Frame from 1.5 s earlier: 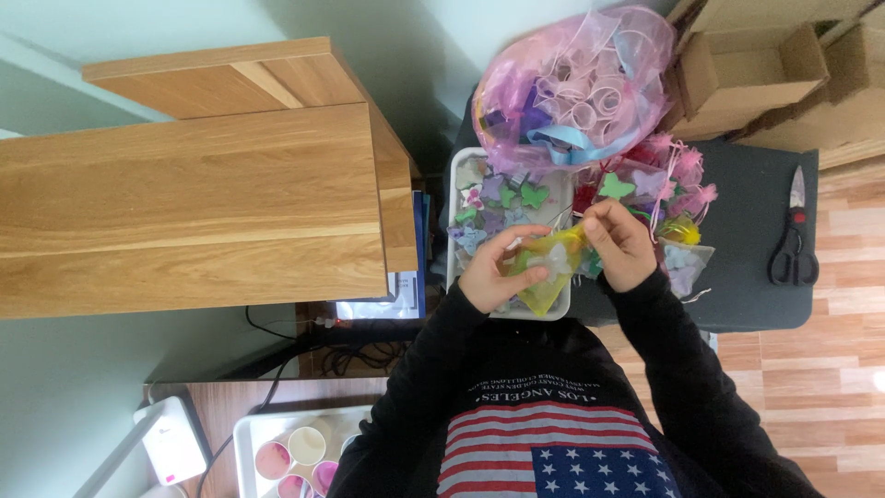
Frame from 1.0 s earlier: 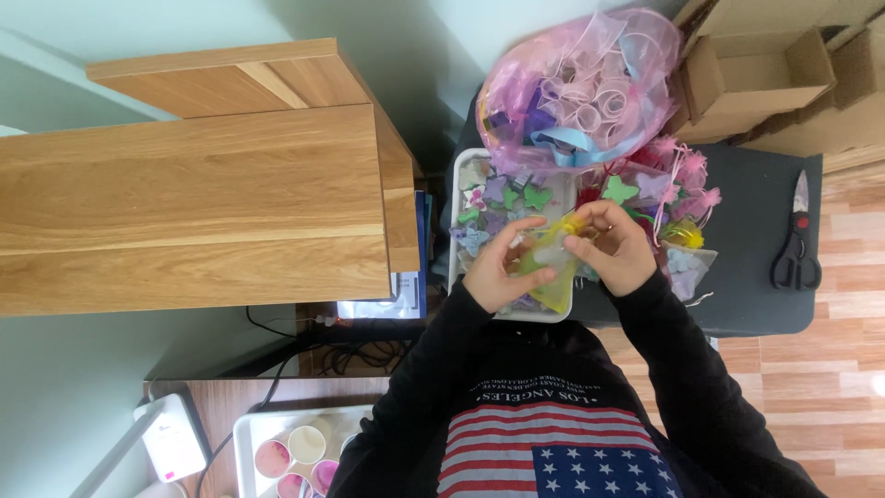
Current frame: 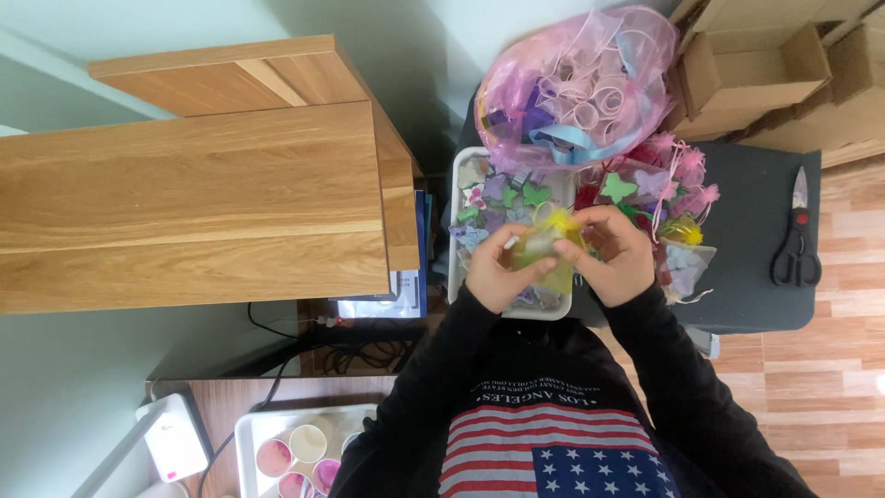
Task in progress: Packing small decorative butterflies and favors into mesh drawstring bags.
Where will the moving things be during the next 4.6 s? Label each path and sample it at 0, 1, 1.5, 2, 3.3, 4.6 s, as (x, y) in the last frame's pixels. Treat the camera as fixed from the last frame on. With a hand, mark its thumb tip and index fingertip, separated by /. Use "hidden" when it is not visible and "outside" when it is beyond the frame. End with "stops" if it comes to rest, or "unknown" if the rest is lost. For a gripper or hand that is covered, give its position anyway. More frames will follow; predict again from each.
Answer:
yellow mesh drawstring bag: (548, 252) (532, 262) (541, 267) (587, 262) (593, 286) (594, 302)
left hand: (551, 265)/(542, 237) (513, 227)/(521, 225) (509, 218)/(506, 230) (546, 208)/(546, 214) (583, 304)/(564, 285) (542, 227)/(536, 209)
right hand: (561, 247)/(573, 221) (564, 251)/(562, 232) (579, 259)/(581, 239) (592, 261)/(587, 245) (594, 293)/(589, 296) (580, 191)/(571, 184)

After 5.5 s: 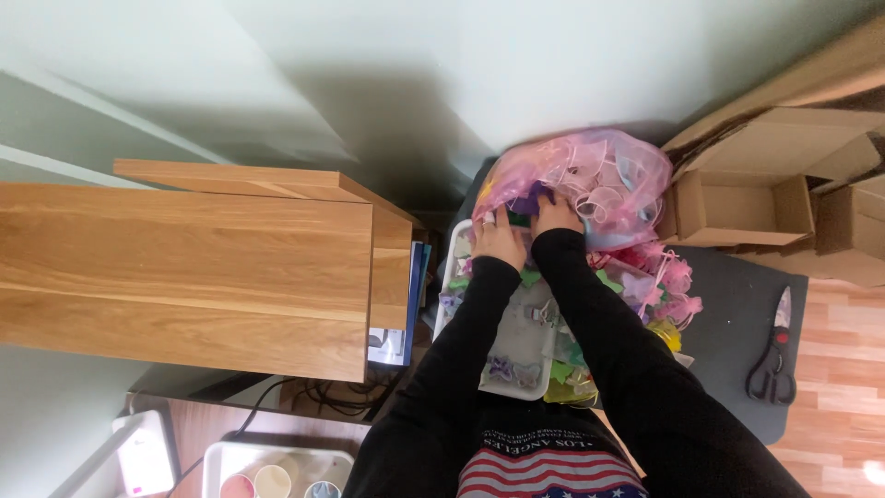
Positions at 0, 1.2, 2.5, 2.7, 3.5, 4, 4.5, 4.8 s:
purple mesh drawstring bag: (527, 202) (534, 274) (494, 335) (489, 326) (495, 351) (484, 341) stops
light blue butterfly: hidden hidden hidden hidden hidden hidden (537, 293) (568, 299)
left hand: (517, 232)/(498, 202) (489, 258)/(508, 253) (501, 347)/(487, 339) (512, 362)/(499, 353) (513, 374)/(501, 323) (494, 359)/(476, 311) (488, 357)/(471, 308) (496, 357)/(479, 309)
right hand: (532, 218)/(543, 196) (571, 271)/(556, 273) (515, 353)/(510, 347) (519, 347)/(513, 334) (507, 358)/(505, 343) (522, 320)/(521, 301) (541, 311)/(535, 280) (566, 310)/(565, 283)

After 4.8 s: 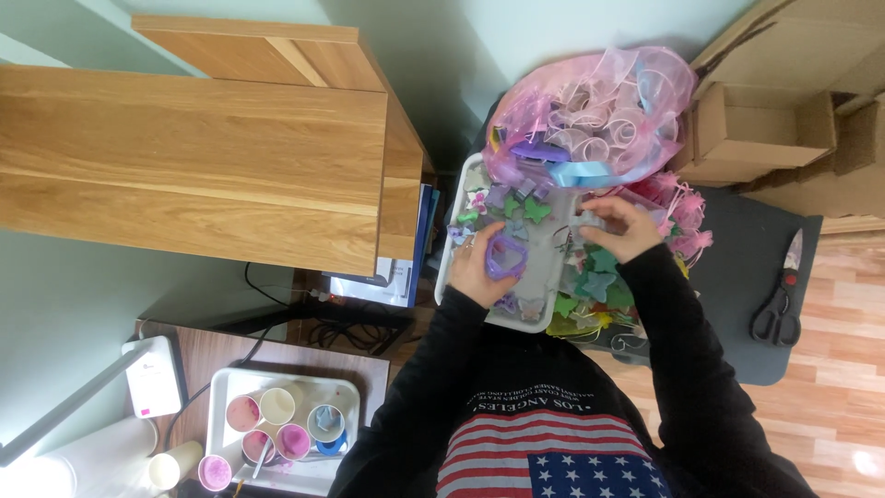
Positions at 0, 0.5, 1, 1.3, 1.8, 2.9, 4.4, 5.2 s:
purple mesh drawstring bag: (506, 255) (521, 262) (524, 275) (518, 275) (528, 286) (494, 241) stops
light blue butterfly: (586, 224) (561, 236) (530, 275) (518, 268) (528, 268) hidden hidden hidden
left hand: (515, 275)/(501, 224) (530, 282)/(519, 225) (544, 295)/(532, 234) (541, 281)/(515, 218) (525, 254)/(530, 236) (482, 261)/(484, 250) (490, 261)/(485, 249) (496, 264)/(488, 262)
right hand: (584, 235)/(584, 208) (572, 256)/(575, 237) (547, 281)/(528, 277) (528, 285)/(522, 253) (549, 262)/(548, 248) (522, 235)/(519, 217) (530, 237)/(533, 218) (524, 224)/(545, 203)

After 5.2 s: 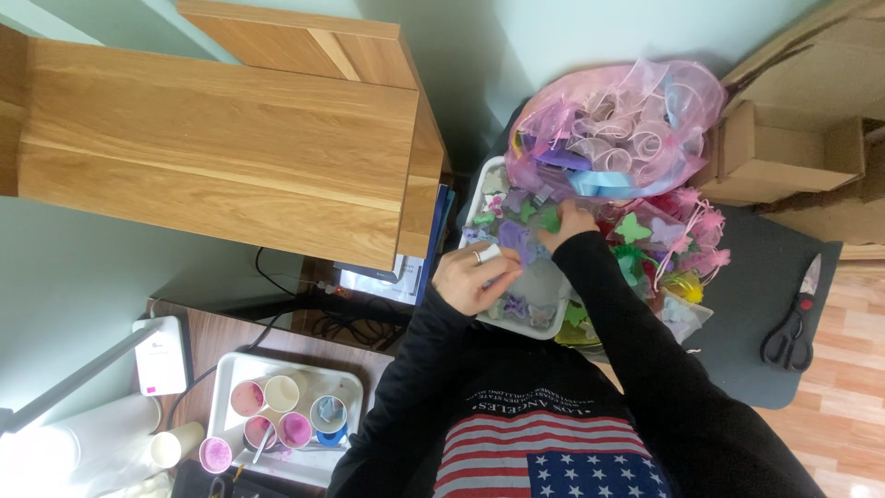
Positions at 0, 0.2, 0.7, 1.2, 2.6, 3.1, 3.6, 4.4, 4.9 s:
purple mesh drawstring bag: (516, 242) (514, 243) (522, 259) (523, 274) (521, 260) (540, 259) (548, 264) (582, 245) (589, 264)
green butterfly: (545, 220) (559, 211) (524, 235) (526, 258) (521, 253) hidden hidden hidden hidden
left hand: (518, 272)/(511, 269) (524, 279)/(521, 268) (517, 279)/(527, 275) (514, 287)/(519, 277) (515, 271)/(512, 257) (512, 266)/(511, 255) (519, 270)/(516, 242) (518, 240)/(505, 219) (582, 259)/(582, 241)
right hand: (541, 234)/(563, 214) (551, 223)/(566, 207) (540, 249)/(543, 210) (542, 267)/(537, 239) (542, 263)/(538, 245) (574, 260)/(571, 243) (588, 258)/(591, 248) (675, 242)/(684, 234) (557, 291)/(566, 230)

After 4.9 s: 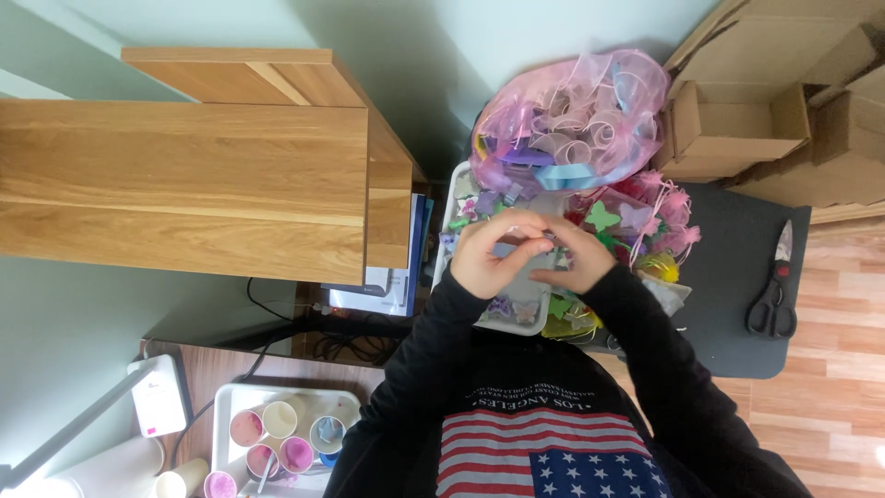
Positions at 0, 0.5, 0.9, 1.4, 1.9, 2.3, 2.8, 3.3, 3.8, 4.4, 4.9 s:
purple mesh drawstring bag: (553, 249) (641, 219) (621, 224) (629, 215) stops
purple mesh drawstring bag: (526, 158) (526, 158) (526, 158) (526, 158) (524, 145) (526, 138) (571, 118) (551, 186) (513, 224) (511, 236) (497, 244)
light blue butterfly: hidden (617, 235) (599, 220) (609, 215) stops
green butterfly: hidden (645, 214) (632, 221) (628, 229) (637, 220) stops
left hand: (543, 245)/(541, 227) (547, 225)/(543, 206) (591, 245)/(589, 219) (590, 230)/(586, 211) (519, 169)/(521, 155) (518, 154)/(505, 124) (535, 154)/(518, 127) (521, 204)/(526, 199) (513, 236)/(513, 234) (504, 243)/(501, 247) (514, 296)/(490, 202)
right hand: (532, 278)/(534, 218) (631, 222)/(654, 194) (624, 222)/(647, 209) (645, 205)/(666, 189) (541, 166)/(531, 160) (553, 154)/(542, 147) (599, 124)/(595, 112) (588, 179)/(589, 163) (519, 252)/(520, 227) (529, 246)/(513, 242) (513, 260)/(504, 221)

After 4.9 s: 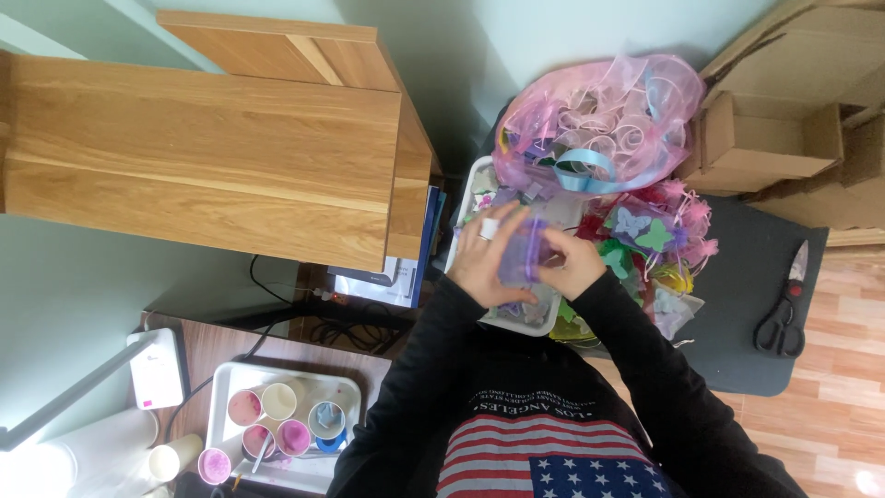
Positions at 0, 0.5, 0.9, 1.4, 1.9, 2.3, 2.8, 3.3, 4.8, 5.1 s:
purple mesh drawstring bag: (521, 250) (472, 246) (446, 241) (455, 240) (468, 238) (490, 230) (515, 226) (516, 241) (532, 235) (527, 226)
white and magenta butterfly: (484, 199) hidden hidden hidden hidden (525, 208) (518, 212) hidden hidden hidden
left hand: (534, 304)/(521, 207) (494, 259)/(464, 217) (472, 250)/(431, 209) (478, 249)/(441, 211) (491, 248)/(457, 208) (509, 244)/(481, 201) (526, 245)/(506, 192) (523, 240)/(514, 210) (526, 256)/(523, 214) (522, 241)/(516, 213)
right hand: (534, 268)/(527, 228) (518, 219)/(514, 208) (491, 216)/(468, 206) (507, 226)/(497, 208) (525, 218)/(520, 208) (542, 194)/(539, 194) (527, 216)/(544, 223) (514, 238)/(521, 242) (584, 233)/(563, 230) (573, 238)/(548, 229)

